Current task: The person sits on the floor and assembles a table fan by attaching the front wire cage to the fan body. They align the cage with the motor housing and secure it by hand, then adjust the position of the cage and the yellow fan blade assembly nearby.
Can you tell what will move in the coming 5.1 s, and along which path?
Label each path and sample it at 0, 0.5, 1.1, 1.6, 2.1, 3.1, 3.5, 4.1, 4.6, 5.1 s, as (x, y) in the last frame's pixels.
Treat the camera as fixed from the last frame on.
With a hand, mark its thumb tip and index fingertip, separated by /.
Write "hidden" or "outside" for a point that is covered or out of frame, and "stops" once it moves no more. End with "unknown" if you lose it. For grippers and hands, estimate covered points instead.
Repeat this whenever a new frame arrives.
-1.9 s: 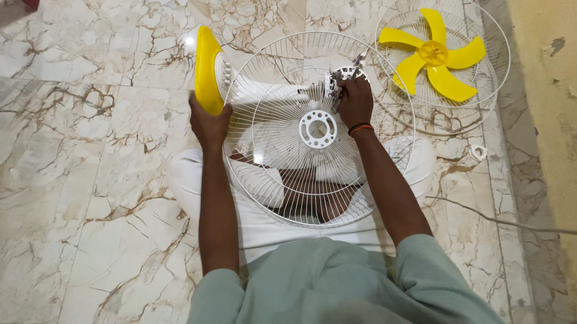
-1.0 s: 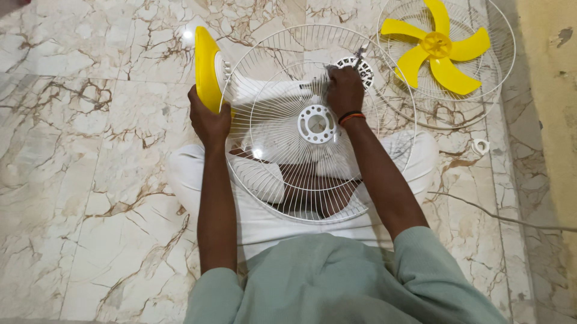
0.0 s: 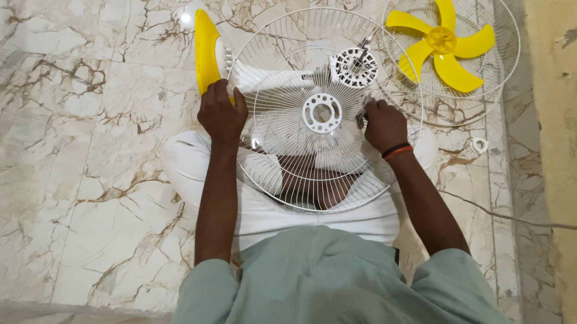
white wire fan guard with ring hub: (322, 113) (325, 107) (323, 102) (323, 105) (323, 105) (322, 107) (324, 101) stops
small grey rag: (363, 114) (313, 135) (291, 100) (308, 37) (282, 45) (281, 49) (252, 96) (265, 71) (283, 60) (277, 58)
left hand: (236, 89)/(226, 80) (231, 94)/(234, 91) (227, 85)/(226, 73) stops
right hand: (367, 117)/(365, 112) (304, 119)/(297, 116) (300, 114)/(291, 109) (313, 52)/(315, 34) (288, 46)/(288, 52) (293, 47)/(284, 50) (265, 97)/(262, 100) (277, 77)/(274, 77) (295, 63)/(288, 56) (278, 80)/(275, 74)

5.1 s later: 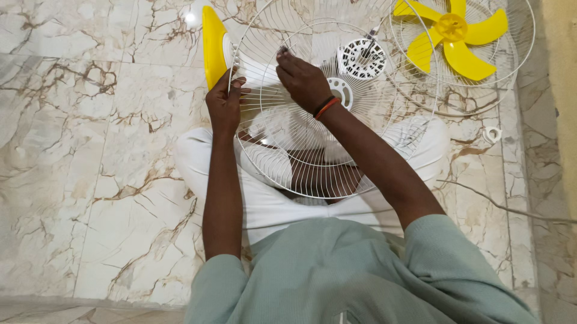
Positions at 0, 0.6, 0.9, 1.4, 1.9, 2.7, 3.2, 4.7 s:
small grey rag: (283, 52) (305, 41) (303, 45) (298, 41) (304, 36) (299, 42) (313, 33) (274, 82)
right hand: (284, 75)/(281, 69) (320, 55)/(313, 40) (298, 79)/(298, 51) (290, 76)/(298, 43) (302, 66)/(309, 42) (296, 65)/(297, 48) (311, 56)/(317, 37) (273, 111)/(273, 91)

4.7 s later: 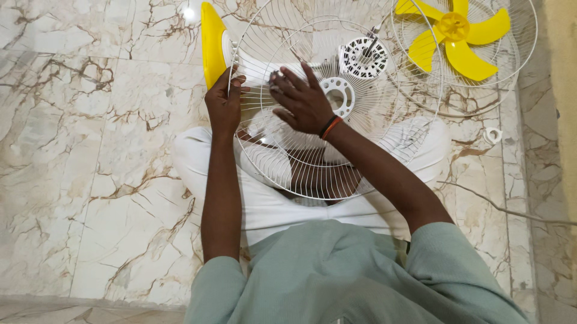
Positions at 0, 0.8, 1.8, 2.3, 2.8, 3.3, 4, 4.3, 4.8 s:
small grey rag: (275, 81) (339, 37) (295, 79) (315, 59) (316, 57) (282, 117) (264, 103) (292, 23) (261, 63)
right hand: (274, 110)/(274, 91) (339, 57)/(340, 40) (303, 83)/(297, 83) (316, 69)/(311, 68) (323, 61)/(315, 60) (286, 128)/(279, 124) (274, 106)/(263, 102) (299, 35)/(291, 32) (263, 78)/(258, 75)

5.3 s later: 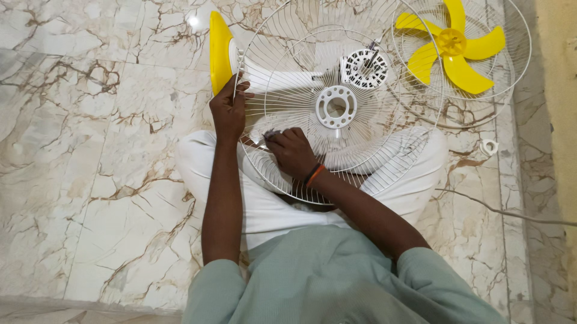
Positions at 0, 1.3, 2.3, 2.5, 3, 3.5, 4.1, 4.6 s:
small grey rag: (270, 135) (381, 113) (378, 57) (387, 64) (393, 85) stops
left hand: (241, 91)/(239, 73) (241, 90)/(239, 71) (242, 91)/(241, 73) (242, 92)/(242, 74) (242, 91)/(241, 74) (239, 85)/(246, 81) (235, 83)/(246, 82) (236, 82)/(249, 89)
right hand: (274, 150)/(268, 145) (389, 112)/(380, 115) (389, 62)/(380, 61) (391, 72)/(386, 73) (397, 94)/(390, 90) (397, 94)/(390, 90) stops

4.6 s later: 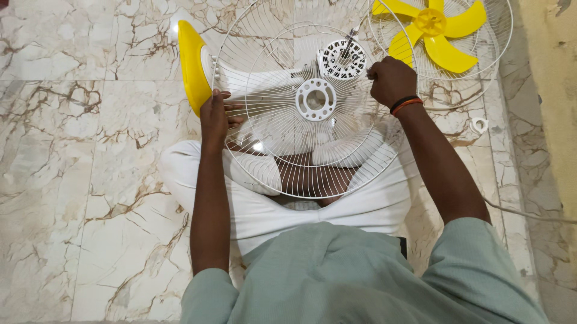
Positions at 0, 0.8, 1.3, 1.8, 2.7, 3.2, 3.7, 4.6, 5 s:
white wire fan guard with ring hub: (316, 100) (320, 91) (321, 92) (321, 94) (327, 84) (319, 87) stops
small grey rag: (371, 74) (374, 63) (370, 66) (374, 65) (394, 39) (373, 48) (367, 45) (348, 38) (350, 37)
left hand: (214, 90)/(229, 94) (216, 83)/(229, 81) (224, 85)/(236, 87) (228, 90)/(234, 88) (223, 92)/(227, 82) (224, 91)/(229, 88) stops
right hand: (376, 78)/(370, 77) (379, 68)/(374, 65) (376, 75)/(370, 72) (378, 72)/(374, 66) (400, 52)/(394, 46) (381, 55)/(373, 50) (374, 51)/(366, 47) (358, 49)/(349, 43) (358, 53)/(349, 44)

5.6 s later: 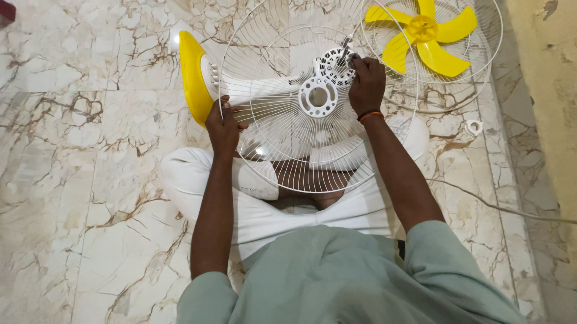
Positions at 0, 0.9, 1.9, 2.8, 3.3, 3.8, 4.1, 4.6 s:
small grey rag: (353, 60) (350, 26) (354, 35) (360, 28) (368, 77) (367, 114) (361, 125) (332, 156)
right hand: (359, 75)/(355, 61) (353, 35)/(349, 27) (361, 41)/(352, 36) (369, 38)/(362, 31) (376, 83)/(367, 77) (373, 122)/(366, 117) (366, 135)/(360, 129) (332, 165)/(330, 157)

